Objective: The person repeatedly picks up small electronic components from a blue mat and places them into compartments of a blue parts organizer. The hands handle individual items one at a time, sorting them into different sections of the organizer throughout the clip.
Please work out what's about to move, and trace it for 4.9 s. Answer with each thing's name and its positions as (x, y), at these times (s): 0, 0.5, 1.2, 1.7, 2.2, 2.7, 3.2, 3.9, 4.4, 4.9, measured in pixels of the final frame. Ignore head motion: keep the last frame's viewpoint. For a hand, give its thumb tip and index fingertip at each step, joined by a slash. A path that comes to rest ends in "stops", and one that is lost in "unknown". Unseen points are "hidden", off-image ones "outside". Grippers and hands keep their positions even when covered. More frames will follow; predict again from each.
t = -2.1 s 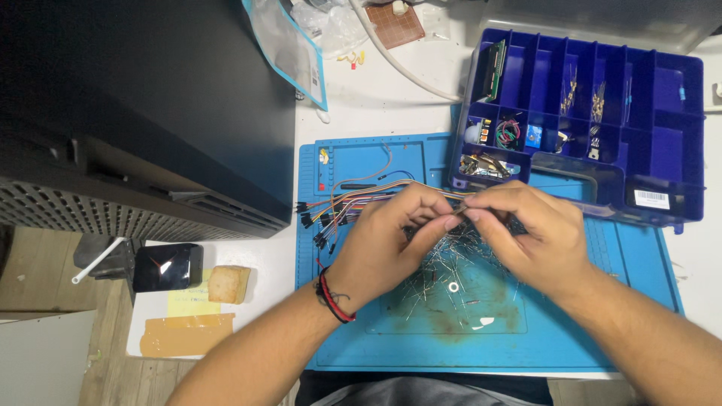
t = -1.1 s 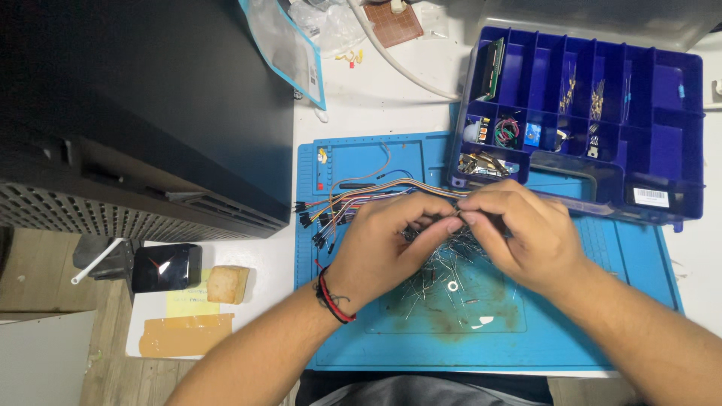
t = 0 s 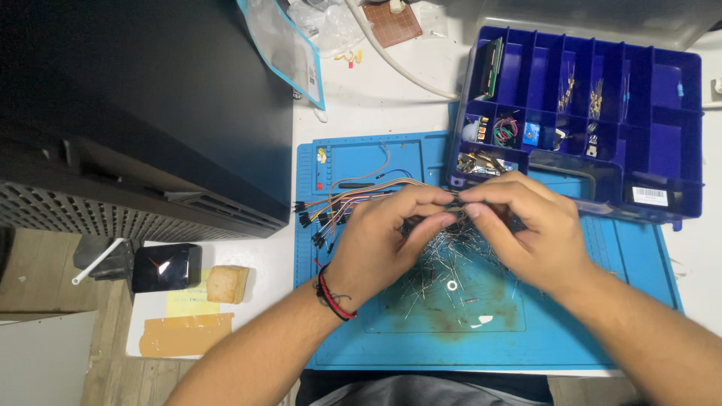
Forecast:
small coiled wire: (457, 204) (463, 207) (460, 215) (463, 217) (494, 166) (509, 125) stops
left hand: (448, 217)/(455, 199) (447, 209)/(461, 205) (454, 218)/(458, 210) (452, 218)/(459, 210) (444, 212)/(450, 190) (439, 206)/(444, 190) (437, 204)/(440, 191) (408, 203)/(440, 187) (382, 213)/(431, 206) (433, 229)/(445, 219)
right hand: (472, 201)/(462, 199) (476, 212)/(475, 191) (469, 214)/(475, 199) (467, 244)/(470, 205) (501, 169)/(513, 177) (523, 118)/(528, 114) (519, 136)/(511, 136) (505, 150)/(501, 133) (447, 259)/(450, 246) (462, 226)/(459, 220)

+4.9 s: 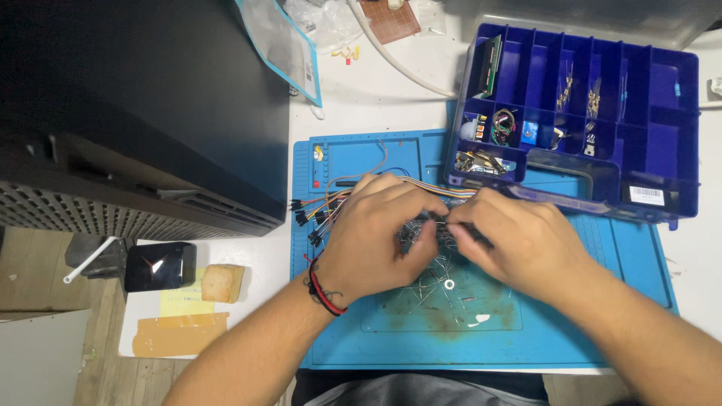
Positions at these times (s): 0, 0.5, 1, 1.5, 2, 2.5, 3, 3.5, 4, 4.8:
blue resistor: (444, 221) (455, 215) (459, 223) (463, 223) (465, 221) (463, 222) (460, 224) (463, 220) (461, 221) hidden
left hand: (432, 228)/(444, 217) (447, 219)/(449, 213) (448, 225)/(454, 222) (449, 227)/(464, 222) (456, 229)/(461, 216) (451, 226)/(463, 216) (448, 225)/(459, 221) (454, 225)/(456, 223) (456, 226)/(455, 224) (437, 205)/(445, 190)
right hand: (460, 225)/(458, 218) (465, 220)/(465, 208) (469, 222)/(468, 216) (470, 225)/(471, 217) (469, 220)/(477, 216) (470, 224)/(475, 220) (473, 223)/(471, 217) (477, 216)/(469, 212) (475, 216)/(465, 213) (571, 127)/(628, 58)

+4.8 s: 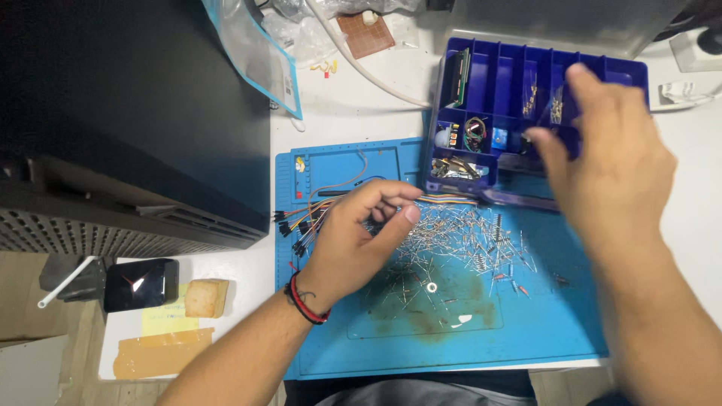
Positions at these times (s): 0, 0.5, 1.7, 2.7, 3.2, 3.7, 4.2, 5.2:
left hand: (414, 211)/(421, 197) (396, 196)/(388, 168) (413, 253)/(396, 234) (428, 239)/(432, 232) (432, 234)/(442, 229) (435, 234)/(445, 231) (431, 234)/(439, 228) (430, 232)/(433, 227)
right hand: (536, 133)/(580, 70) (597, 118)/(610, 72) (440, 246)/(442, 240) (440, 227)/(444, 229) (442, 232)/(448, 234) (442, 239)/(447, 239) (444, 232)/(447, 234) (444, 232)/(442, 233)

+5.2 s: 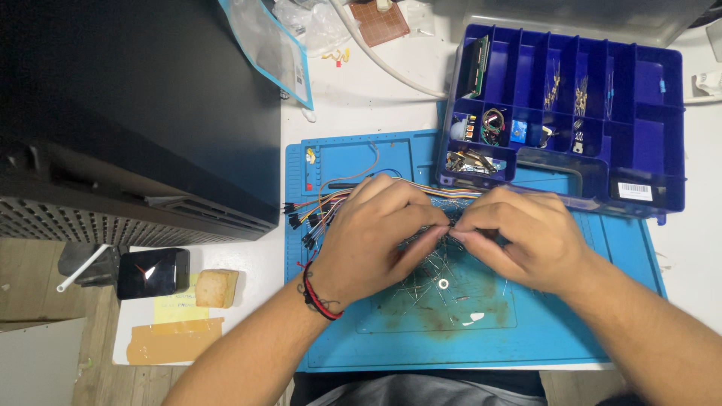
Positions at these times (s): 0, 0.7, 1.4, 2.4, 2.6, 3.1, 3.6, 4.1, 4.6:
small thin-lead resistor: (450, 229) (451, 240) (451, 229) (456, 229) (457, 230) (472, 196) (595, 92) hidden hidden
left hand: (443, 227)/(446, 223) (445, 236)/(441, 228) (451, 239)/(451, 226) (446, 226)/(453, 226) (446, 227)/(451, 227) (431, 209)/(426, 179) (417, 197)/(413, 170) (434, 295)/(468, 269) (431, 265)/(437, 271)
right hand: (457, 227)/(455, 228) (450, 239)/(455, 234) (465, 226)/(474, 230) (465, 226)/(471, 236) (464, 227)/(471, 236) (477, 197)/(493, 197) (601, 96)/(610, 93) (529, 137)/(534, 131) (492, 183)/(496, 183)

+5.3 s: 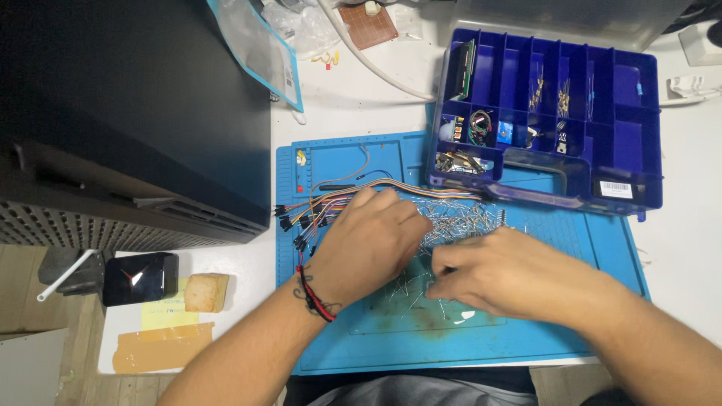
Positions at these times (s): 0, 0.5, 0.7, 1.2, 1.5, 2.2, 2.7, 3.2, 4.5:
left hand: (419, 233)/(413, 238) (428, 220)/(435, 211) (427, 220)/(436, 211) (425, 221)/(435, 205) (426, 217)/(428, 195) (422, 210)/(424, 190) (420, 208)/(423, 189) (418, 206)/(419, 187) (424, 211)/(426, 192)
right hand: (449, 293)/(440, 298) (451, 292)/(448, 293) (444, 292)/(446, 292) (440, 299)/(431, 297) (447, 296)/(439, 299) (440, 306)/(437, 299) (445, 296)/(438, 301) (479, 241)/(487, 221) (685, 58)/(694, 45)

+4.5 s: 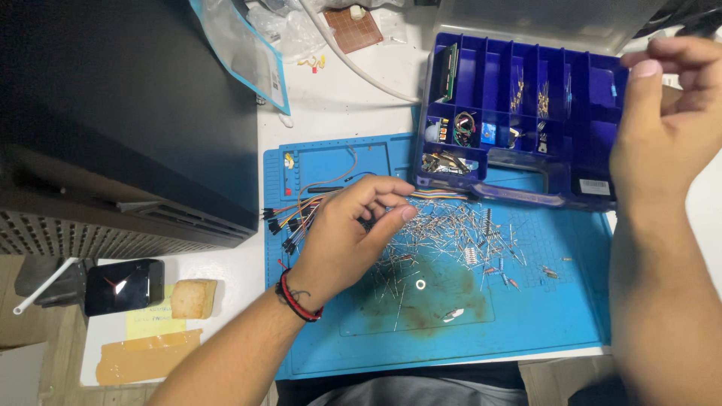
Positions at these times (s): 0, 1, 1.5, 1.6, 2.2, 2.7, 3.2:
left hand: (411, 212)/(412, 194) (425, 235)/(420, 203) (420, 225)/(429, 213) (424, 224)/(430, 197) (426, 231)/(433, 220) (421, 225)/(429, 221) (425, 230)/(432, 223)
right hand: (653, 62)/(660, 49) (434, 230)/(437, 224) (430, 223)/(439, 223) (430, 222)/(438, 224) (433, 221)/(434, 222) stops

